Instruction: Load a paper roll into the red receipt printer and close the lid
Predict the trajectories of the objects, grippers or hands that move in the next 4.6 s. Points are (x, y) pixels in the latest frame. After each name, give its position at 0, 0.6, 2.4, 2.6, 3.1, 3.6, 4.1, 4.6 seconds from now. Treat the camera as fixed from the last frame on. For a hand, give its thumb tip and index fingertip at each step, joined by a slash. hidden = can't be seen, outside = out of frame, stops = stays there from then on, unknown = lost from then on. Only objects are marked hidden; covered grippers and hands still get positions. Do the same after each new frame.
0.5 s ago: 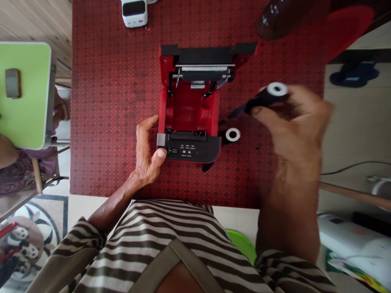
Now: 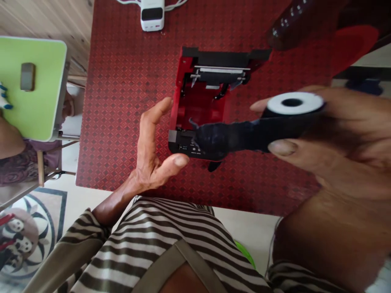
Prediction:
black paper roll with white end: (244, 107) (201, 115) (195, 117) (195, 117) (195, 117) hidden hidden hidden
red and black receipt printer lid: (220, 64) (220, 64) (220, 64) (219, 67) (215, 80) (205, 103) stops
left hand: (184, 168)/(171, 102) (194, 143)/(196, 133) (201, 147)/(194, 133) (201, 150)/(197, 135) (198, 159)/(196, 145) (199, 157)/(197, 143) (198, 160)/(193, 127) (197, 169)/(178, 121)

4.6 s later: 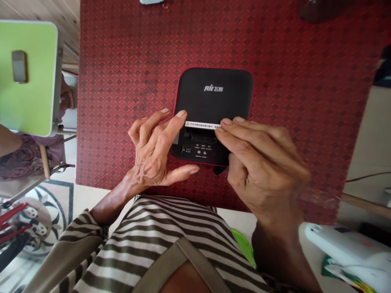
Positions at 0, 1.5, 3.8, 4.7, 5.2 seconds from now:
black paper roll with white end: hidden hidden (342, 69) (267, 95) (263, 94)
red and black receipt printer lid: (213, 98) (241, 44) stops
left hand: (201, 173)/(181, 118) (173, 133)/(173, 117) (175, 142)/(174, 113) stops
right hand: (227, 146)/(201, 131) (233, 151)/(236, 133) (289, 82)/(318, 62) (249, 111)/(265, 92) (239, 142)/(235, 129)

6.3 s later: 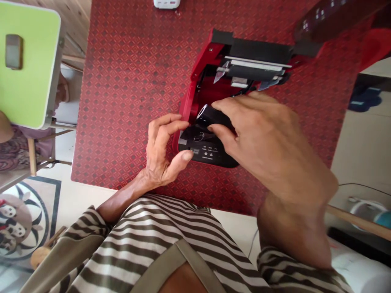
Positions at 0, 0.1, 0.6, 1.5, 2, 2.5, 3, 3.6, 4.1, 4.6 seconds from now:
red and black receipt printer lid: (258, 57) (258, 57) (258, 57) (258, 57) (258, 57) (258, 57) (232, 91) (225, 100) (223, 102) (223, 103)
left hand: (188, 158)/(189, 125) (194, 159)/(192, 129) (204, 156)/(201, 128) (216, 157)/(212, 138) (204, 140)/(215, 140) (204, 142)/(212, 145) (203, 146)/(211, 149) (200, 160)/(206, 128) (194, 160)/(195, 126) (192, 161)/(189, 142)
right hand: (217, 122)/(205, 123) (215, 123)/(204, 125) (213, 115)/(197, 119) (223, 139)/(199, 141) (223, 143)/(203, 143) unknown

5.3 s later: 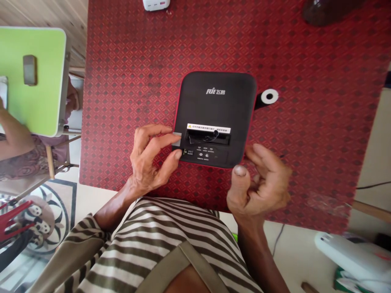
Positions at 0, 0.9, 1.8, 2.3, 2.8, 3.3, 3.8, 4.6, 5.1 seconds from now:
black paper roll with white end: (204, 115) (204, 115) (204, 115) (198, 112) (206, 117) (328, 121) (261, 144) (256, 145) (256, 145)
left hand: (176, 150)/(182, 138) (175, 139)/(168, 131) (175, 136)/(168, 129) (170, 133)/(173, 121) (173, 135)/(174, 121) (172, 135)/(175, 121) (172, 135)/(174, 120) (173, 138)/(173, 119) (174, 139)/(176, 120)
right hand: (228, 166)/(254, 142) (235, 163)/(258, 139) (240, 135)/(227, 117) (200, 109)/(196, 116) (207, 119)/(200, 118) (280, 126)/(326, 92) (238, 147)/(257, 137) (236, 110)/(257, 93) outside/(380, 99)

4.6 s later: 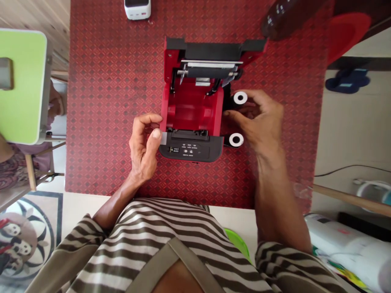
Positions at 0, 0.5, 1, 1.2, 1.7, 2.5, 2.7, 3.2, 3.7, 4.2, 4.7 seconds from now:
black paper roll with white end: (237, 100) hidden (204, 147) (191, 137) (189, 122) (193, 116) (192, 118) (186, 119) stops
left hand: (159, 137)/(159, 120) (159, 137)/(161, 120) (174, 177)/(160, 125) (165, 172)/(156, 131) (158, 168)/(157, 148) (163, 170)/(160, 147) (171, 172)/(170, 156) (176, 158)/(174, 138) (179, 153)/(177, 131) (182, 152)/(179, 127) (185, 150)/(189, 135)
right hand: (215, 111)/(232, 96) (320, 148)/(309, 97) (230, 184)/(210, 130) (200, 175)/(207, 133) (179, 155)/(203, 124) (193, 123)/(191, 110) (193, 121)/(192, 119) (189, 121)/(187, 127) (190, 114)/(185, 122) (198, 130)/(173, 124) (207, 139)/(187, 144)

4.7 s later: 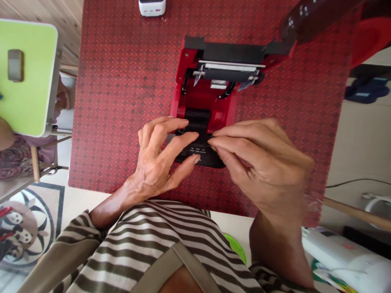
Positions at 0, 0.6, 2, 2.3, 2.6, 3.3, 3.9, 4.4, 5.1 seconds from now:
red and black receipt printer lid: (233, 59) (233, 59) (208, 104) stops
left hand: (193, 154)/(199, 139) (196, 165)/(200, 151) (196, 167)/(189, 133) (192, 172)/(177, 132) (170, 141)/(163, 128) (171, 140)/(164, 126) (170, 142)/(162, 127) (161, 127)/(161, 120) (160, 128)/(168, 124)

